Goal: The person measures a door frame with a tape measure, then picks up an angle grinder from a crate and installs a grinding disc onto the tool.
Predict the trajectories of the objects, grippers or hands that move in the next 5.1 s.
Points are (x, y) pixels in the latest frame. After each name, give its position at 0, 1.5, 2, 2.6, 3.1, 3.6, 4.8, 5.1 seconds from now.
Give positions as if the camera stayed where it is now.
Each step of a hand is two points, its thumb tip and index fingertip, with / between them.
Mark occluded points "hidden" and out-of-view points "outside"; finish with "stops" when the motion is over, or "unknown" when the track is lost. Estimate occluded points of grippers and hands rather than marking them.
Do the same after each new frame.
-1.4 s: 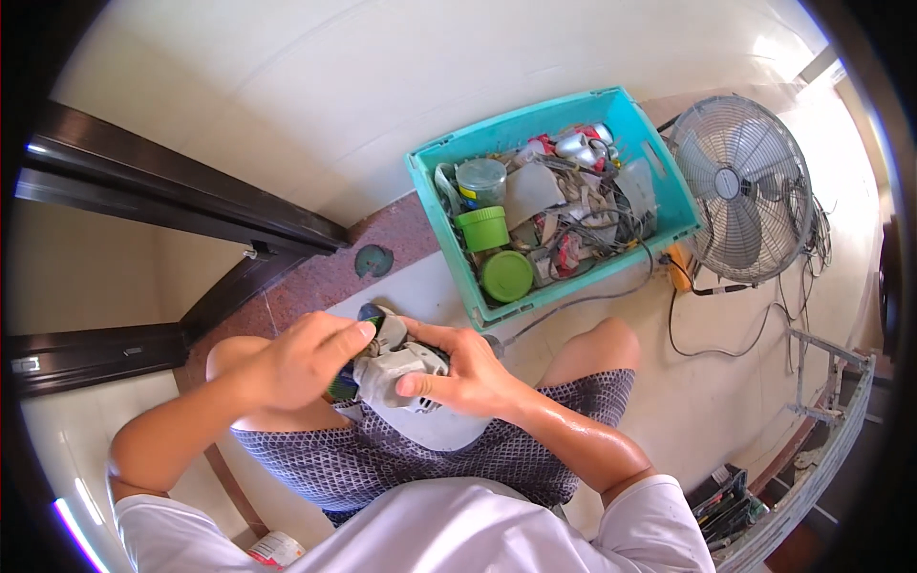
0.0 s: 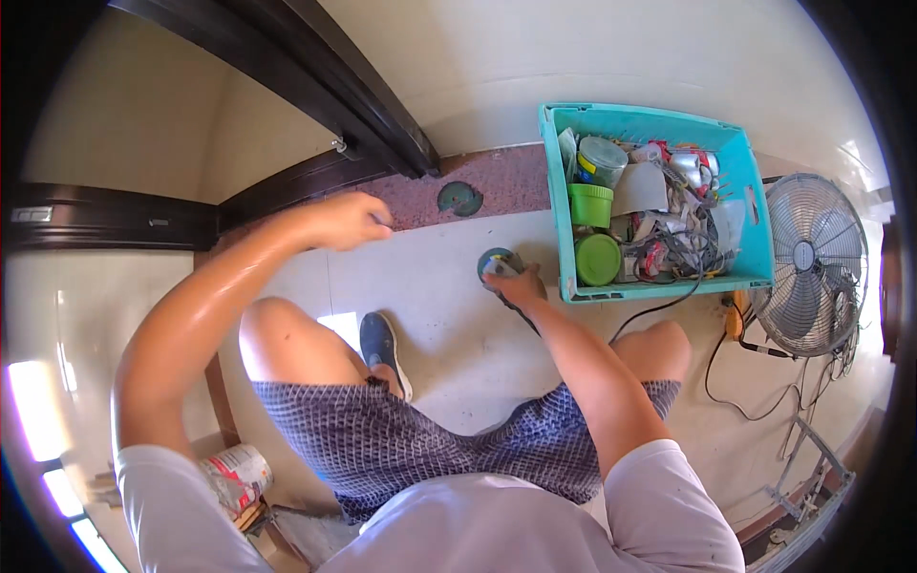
angle grinder: (510, 281) (543, 299) (516, 280) stops
dark green grinding disc piece: (457, 196) (517, 196) (487, 213) (515, 230) (516, 243) (590, 271) (555, 243) (588, 244)
left hand: (388, 237)/(387, 225) (496, 212)/(498, 203) (484, 211)/(494, 203) (528, 213)/(530, 210) (535, 230)/(533, 229) (529, 245)/(521, 243) (527, 246)/(519, 240) (502, 279)/(509, 267)
right hand: (488, 277)/(532, 266) (518, 270)/(545, 265) (486, 211)/(486, 224) (536, 237)/(488, 252) (549, 246)/(500, 252) (613, 273)/(584, 273) (591, 241)/(557, 255) (620, 257)/(587, 259)

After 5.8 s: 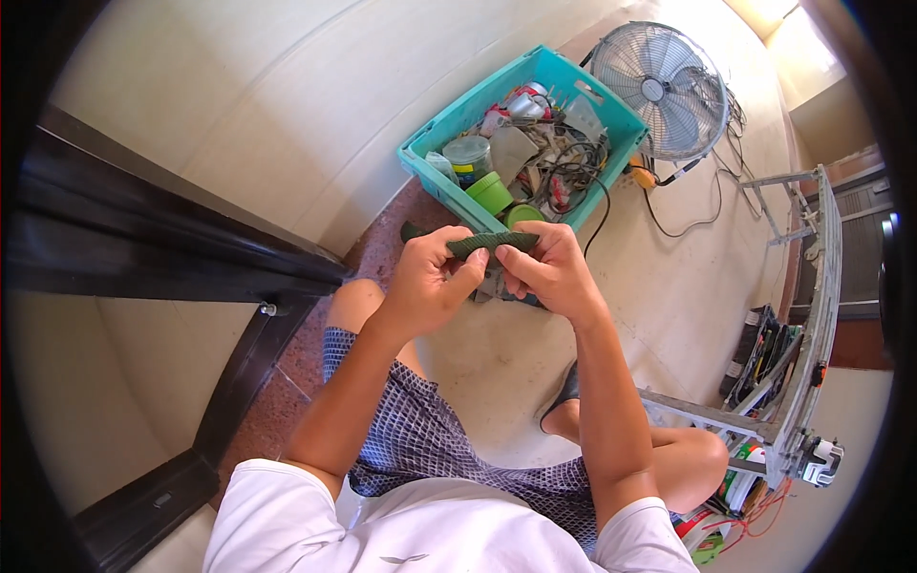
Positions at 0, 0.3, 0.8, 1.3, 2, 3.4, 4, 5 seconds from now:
dark green grinding disc piece: (490, 244) (486, 240) (478, 241) (468, 265) (475, 271) (468, 285) (468, 277) (518, 265)
left hand: (483, 257)/(483, 264) (480, 255)/(480, 258) (471, 248)/(465, 251) (445, 256)/(449, 263) (449, 258)/(454, 268) (462, 295)/(464, 302) (461, 285)/(449, 291) (426, 285)/(426, 274)
right hand: (498, 249)/(499, 262) (492, 246)/(495, 259) (478, 247)/(489, 259) (480, 266)/(492, 282) (485, 269)/(492, 286) (473, 289)/(482, 300) (470, 278)/(480, 295) (524, 259)/(519, 268)

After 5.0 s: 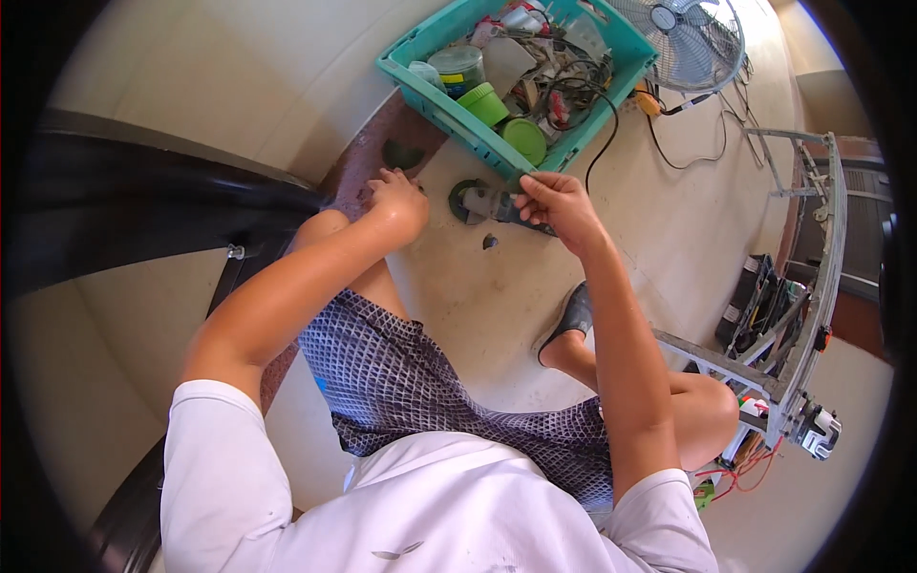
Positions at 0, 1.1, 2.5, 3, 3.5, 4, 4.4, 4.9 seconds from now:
dark green grinding disc piece: (519, 183) (501, 197) (464, 205) (472, 256) (469, 219) (452, 217) (446, 221) (442, 226)
left hand: (412, 209)/(412, 196) (480, 190)/(480, 201) (454, 210)/(434, 227) (420, 171)/(427, 194) (417, 192)/(413, 215) (426, 220)/(420, 223) (438, 226)/(431, 235) (444, 230)/(437, 210)
right hand: (527, 177)/(520, 188) (521, 192)/(516, 190) (470, 215)/(485, 228) (461, 242)/(479, 245) (467, 212)/(473, 201) (460, 195)/(456, 200) (450, 204)/(447, 210) (450, 215)/(450, 226)

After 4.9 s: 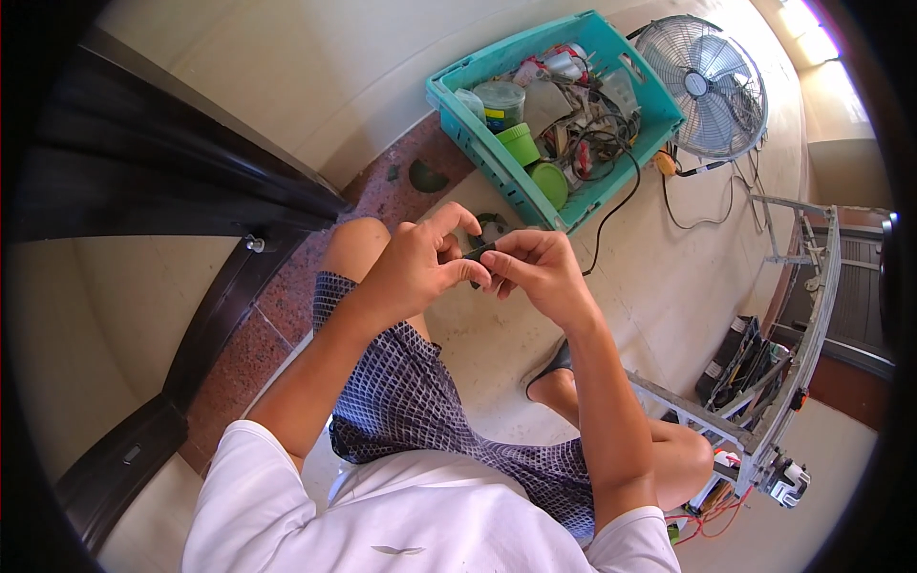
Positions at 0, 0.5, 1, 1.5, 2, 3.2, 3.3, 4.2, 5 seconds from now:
dark green grinding disc piece: (479, 259) (475, 259) (472, 258) (437, 277) (467, 233) (344, 245) stops
left hand: (481, 263)/(475, 243) (466, 255)/(459, 269) (461, 251)/(454, 259) (412, 285)/(415, 279) (355, 274)/(334, 240) (186, 229)/(220, 230) (185, 233)/(220, 236) (270, 238)/(287, 243) (298, 230)/(300, 231)
right hand: (489, 251)/(485, 260) (490, 245)/(481, 256) (485, 248)/(480, 257) (465, 248)/(448, 259) (484, 223)/(482, 232) (347, 246)/(348, 250) (344, 253)/(346, 257) (344, 258)/(350, 257) (343, 243)/(342, 245)

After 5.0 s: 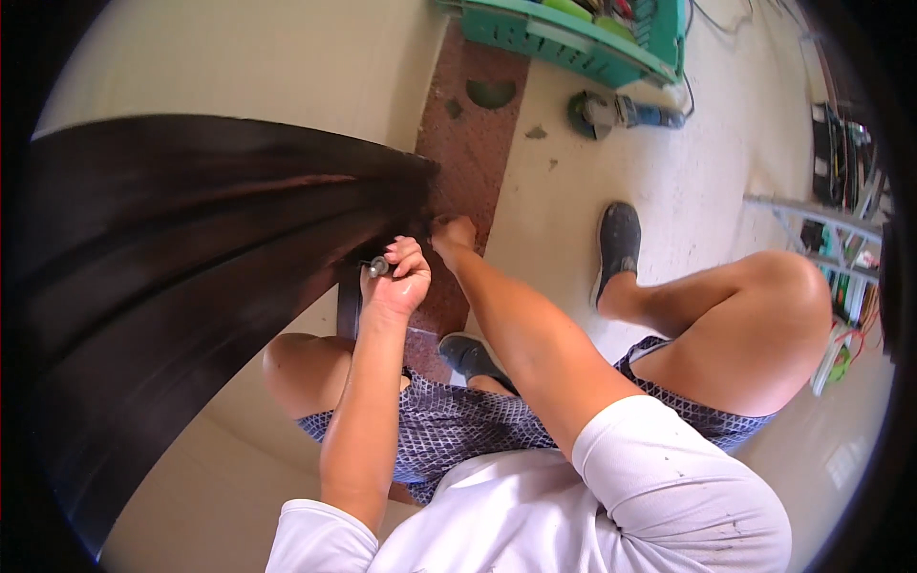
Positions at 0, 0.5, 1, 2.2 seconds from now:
left hand: (383, 242)/(386, 242) (375, 244)/(370, 252) (373, 246)/(365, 255) (374, 250)/(369, 260)

